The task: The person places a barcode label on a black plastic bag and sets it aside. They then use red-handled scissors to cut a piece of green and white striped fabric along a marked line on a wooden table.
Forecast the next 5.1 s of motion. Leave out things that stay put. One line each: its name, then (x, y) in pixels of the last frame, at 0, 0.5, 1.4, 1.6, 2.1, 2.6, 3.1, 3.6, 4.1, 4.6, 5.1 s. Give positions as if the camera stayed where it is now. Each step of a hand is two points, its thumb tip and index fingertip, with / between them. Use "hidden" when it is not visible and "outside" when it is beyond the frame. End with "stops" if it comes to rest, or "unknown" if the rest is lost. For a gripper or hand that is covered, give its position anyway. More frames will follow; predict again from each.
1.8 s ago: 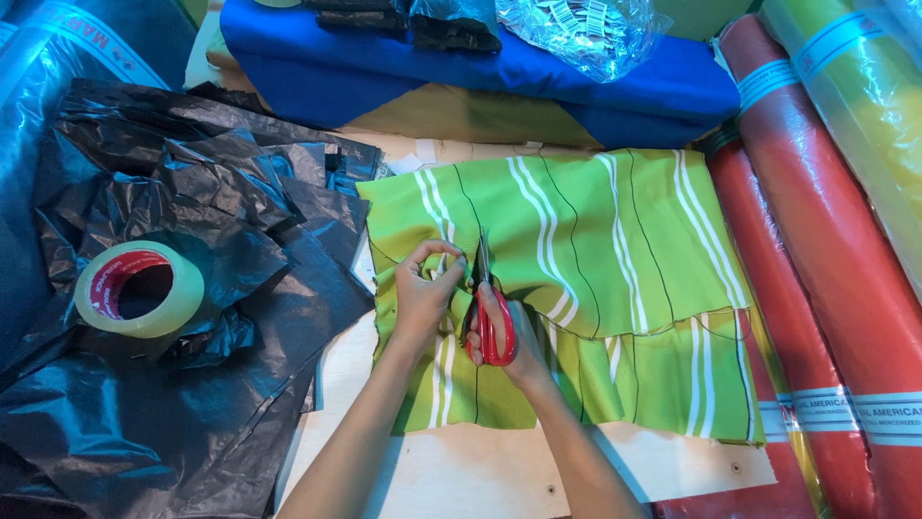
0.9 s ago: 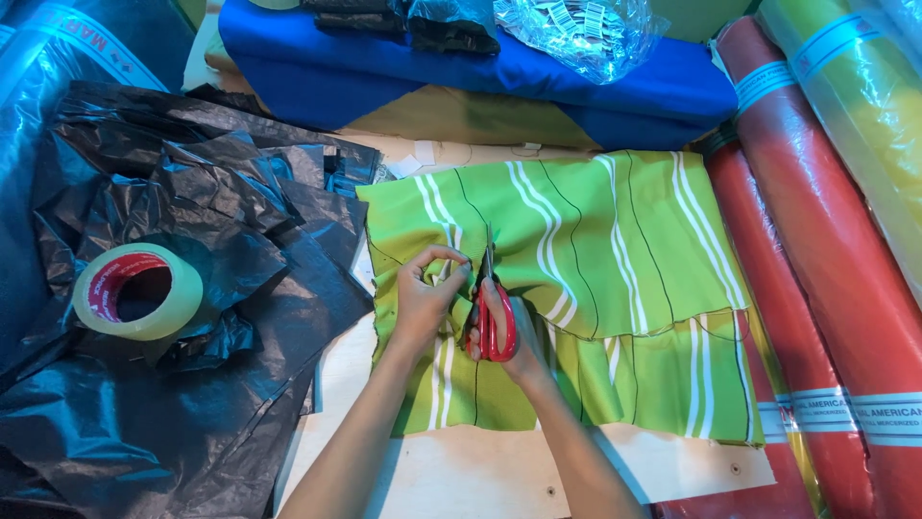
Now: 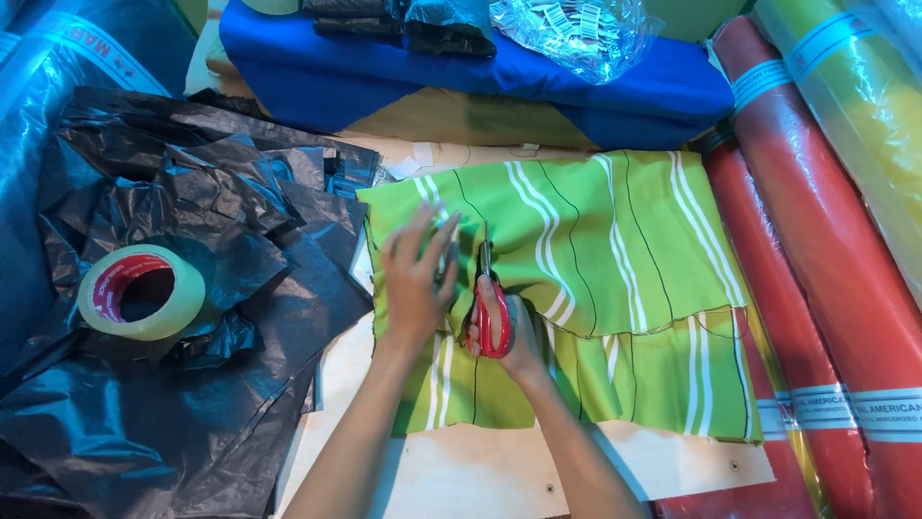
left hand: (453, 249)/(461, 215) (466, 251)/(471, 249) (461, 259)/(472, 256) (457, 258)/(472, 254) (456, 263)/(473, 255) (461, 256)/(470, 248) (455, 261)/(471, 252) (459, 266)/(473, 256) (461, 267)/(474, 257) (463, 262)/(469, 234) (460, 264)/(470, 247)

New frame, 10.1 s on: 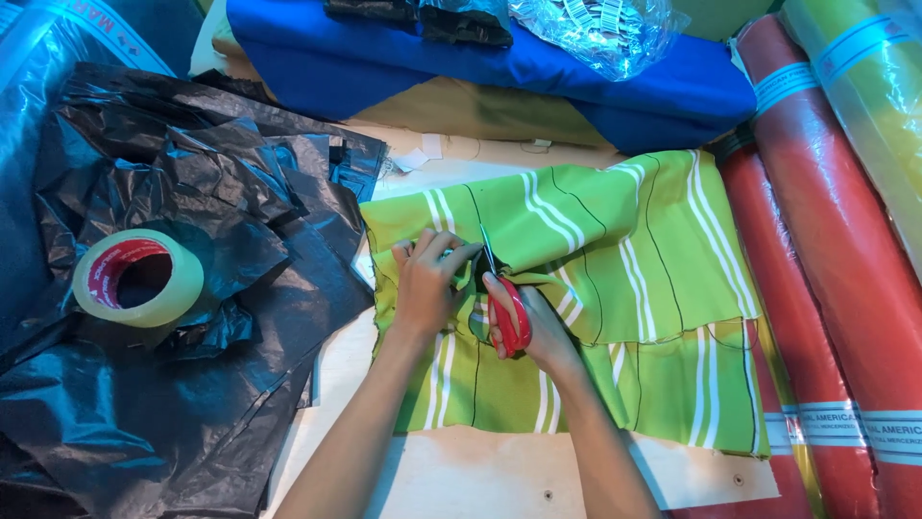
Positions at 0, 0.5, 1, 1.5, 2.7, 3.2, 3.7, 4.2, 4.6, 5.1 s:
left hand: (465, 279)/(473, 253) (472, 282)/(476, 253) (466, 284)/(474, 251) (454, 277)/(466, 243) (470, 259)/(470, 251) (473, 261)/(472, 254) (465, 258)/(464, 248) (464, 255)/(467, 234) (464, 265)/(473, 249) (471, 263)/(475, 251)
right hand: (484, 278)/(485, 325) (481, 273)/(478, 323) (483, 271)/(483, 326) (486, 276)/(490, 325) (491, 272)/(495, 315) (490, 268)/(498, 313) (494, 270)/(501, 315) (493, 276)/(500, 321) stops

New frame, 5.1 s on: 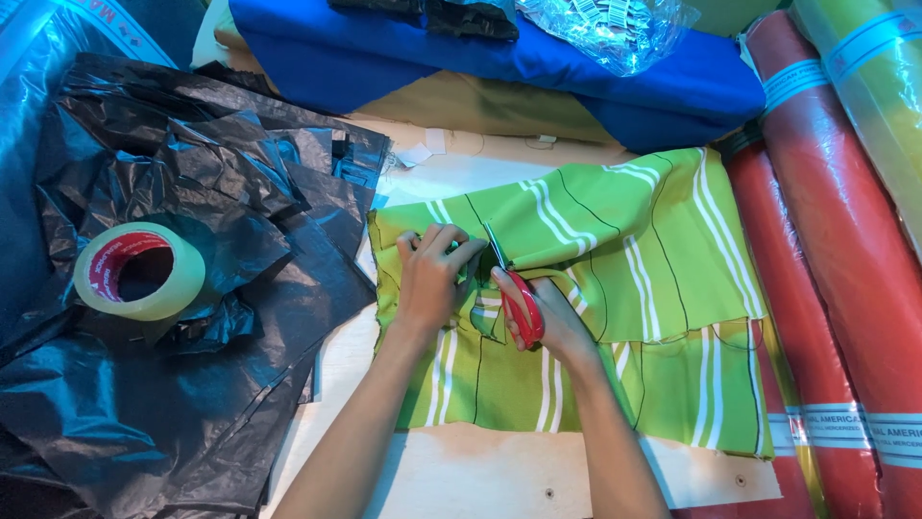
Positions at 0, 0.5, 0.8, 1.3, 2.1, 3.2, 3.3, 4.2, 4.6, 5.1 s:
left hand: (475, 260)/(478, 248) (473, 253)/(475, 245) (465, 252)/(467, 239) (472, 264)/(477, 249) (467, 256)/(471, 244) (456, 272)/(472, 240) stops
right hand: (492, 274)/(503, 323) (491, 275)/(505, 322) (493, 276)/(504, 324) (489, 271)/(501, 316) (493, 270)/(505, 314) (496, 271)/(507, 318) (494, 268)/(505, 315) (498, 267)/(515, 310) (499, 266)/(515, 308) (494, 257)/(511, 300)

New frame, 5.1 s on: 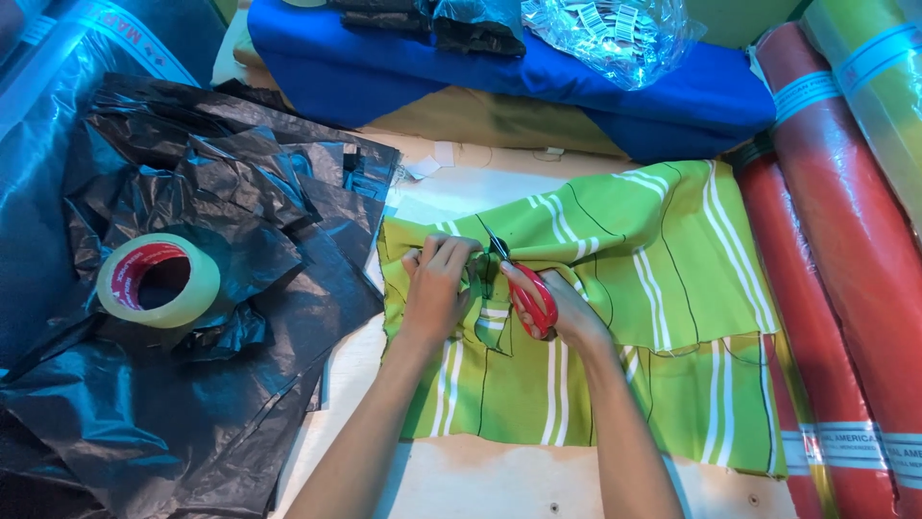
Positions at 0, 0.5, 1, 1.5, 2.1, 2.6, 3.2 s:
left hand: (463, 286)/(474, 255) (470, 280)/(476, 253) (481, 266)/(478, 248) stops

